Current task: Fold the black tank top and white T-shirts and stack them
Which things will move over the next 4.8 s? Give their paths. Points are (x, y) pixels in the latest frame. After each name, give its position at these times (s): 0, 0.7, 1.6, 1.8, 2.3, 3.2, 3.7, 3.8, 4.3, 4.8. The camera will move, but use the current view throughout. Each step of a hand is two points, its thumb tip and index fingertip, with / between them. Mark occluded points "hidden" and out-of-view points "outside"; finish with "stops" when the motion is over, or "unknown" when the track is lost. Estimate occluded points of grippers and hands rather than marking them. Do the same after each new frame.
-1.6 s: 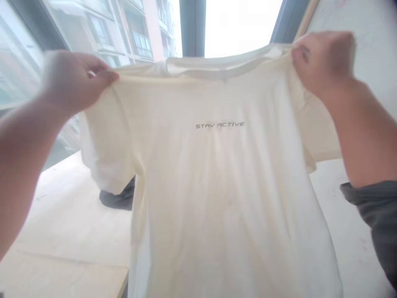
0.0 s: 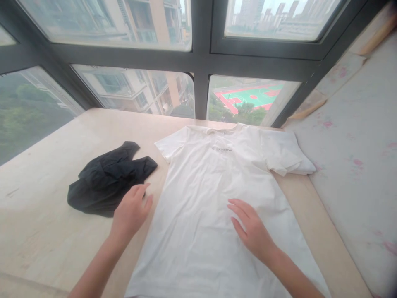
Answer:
white T-shirt with STAY ACTIVE print: (217, 203) (219, 205) (214, 215) (210, 209) (211, 197) (209, 196) (212, 194) (213, 194) (213, 195) (207, 194)
right hand: (236, 220)/(228, 208) (326, 267)/(321, 263) (234, 192)/(230, 189) (207, 167)/(204, 165) (204, 130)/(201, 125) (193, 129)/(193, 133) (192, 147)/(194, 140) (194, 150)/(195, 143) (199, 145)/(198, 145) (183, 132)/(184, 128)

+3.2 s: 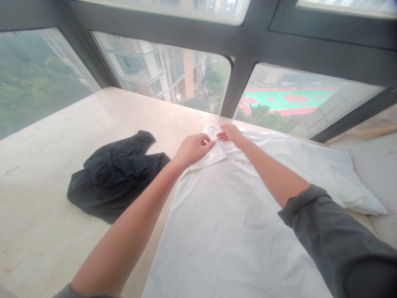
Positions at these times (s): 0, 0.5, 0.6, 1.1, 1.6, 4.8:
white T-shirt with STAY ACTIVE print: (233, 215) (236, 213) (237, 213) (237, 214) (229, 210) (272, 242)
left hand: (214, 145)/(211, 146) (190, 165)/(189, 153) (191, 166)/(191, 153) (195, 166)/(198, 157) (193, 166)/(196, 169) outside
right hand: (220, 127)/(218, 131) (215, 148)/(218, 140) (218, 153)/(219, 143) (226, 148)/(224, 147) (206, 127)/(206, 124) (229, 151)/(227, 142)

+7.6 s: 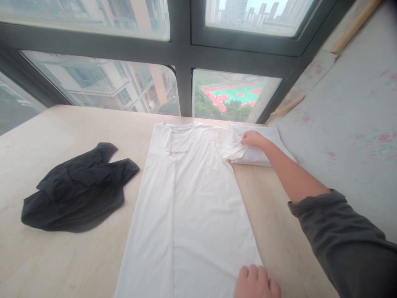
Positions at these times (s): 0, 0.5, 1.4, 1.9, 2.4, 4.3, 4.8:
white T-shirt with STAY ACTIVE print: (189, 203) (190, 205) (199, 199) (201, 194) (201, 193) (181, 207) (178, 208)
left hand: (271, 283)/(267, 293) (271, 284)/(266, 293) (212, 140)/(207, 138) (216, 129)/(215, 127) (211, 135)/(210, 134) unknown
right hand: (244, 143)/(243, 143) (210, 135)/(211, 139) (225, 159)/(224, 156) (233, 159)/(230, 164) (228, 166)/(220, 164) (185, 136)/(186, 132) (184, 139)/(182, 137)

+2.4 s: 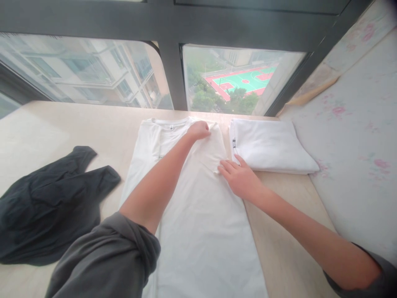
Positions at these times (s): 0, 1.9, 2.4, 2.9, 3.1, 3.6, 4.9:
white T-shirt with STAY ACTIVE print: (195, 207) (174, 219) (171, 221) (158, 243) (163, 240) (182, 209) (181, 218)
right hand: (229, 174)/(218, 170) (178, 136)/(179, 130) (175, 139)/(174, 136) (191, 262)/(174, 251) (186, 282)/(178, 258) (209, 229)/(200, 212) outside

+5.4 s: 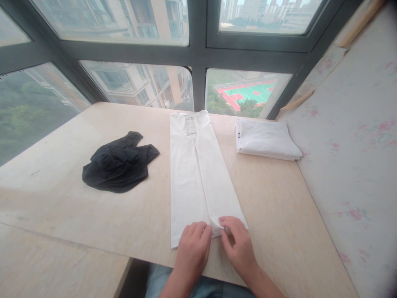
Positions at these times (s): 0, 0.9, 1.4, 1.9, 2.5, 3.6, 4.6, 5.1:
white T-shirt with STAY ACTIVE print: (201, 172) (200, 173) (200, 173) (201, 193) (202, 197) (202, 182) (201, 183) (202, 197)
left hand: (207, 234)/(211, 234) (177, 241)/(184, 234) (185, 252)/(191, 237) (173, 291)/(189, 274) (180, 291)/(193, 288) (203, 199)/(201, 183) (187, 267)/(194, 254) (173, 290)/(186, 285)
right hand: (227, 231)/(221, 228) (224, 231)/(219, 229) (228, 238)/(221, 224) (243, 283)/(229, 267) (249, 275)/(237, 272) (206, 196)/(205, 181) (234, 266)/(226, 246) (252, 289)/(236, 283)

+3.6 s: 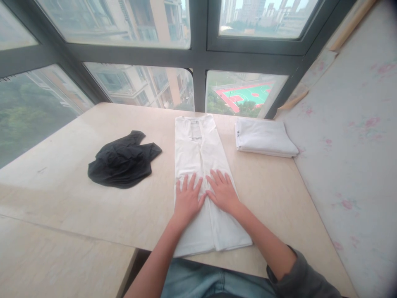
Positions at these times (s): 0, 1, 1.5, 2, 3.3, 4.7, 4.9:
white T-shirt with STAY ACTIVE print: (203, 178) (203, 179) (204, 191) (205, 205) (202, 180) stops
left hand: (204, 193)/(203, 179) (190, 256)/(197, 243) (178, 275)/(190, 270) (169, 246)/(174, 238) (181, 190)/(183, 183) (173, 172)/(168, 166) (175, 167)/(174, 162)
right hand: (208, 191)/(206, 177) (234, 255)/(227, 236) (252, 274)/(237, 269) (266, 239)/(256, 237) (230, 185)/(221, 180) (225, 161)/(223, 158) (226, 160)/(224, 156)

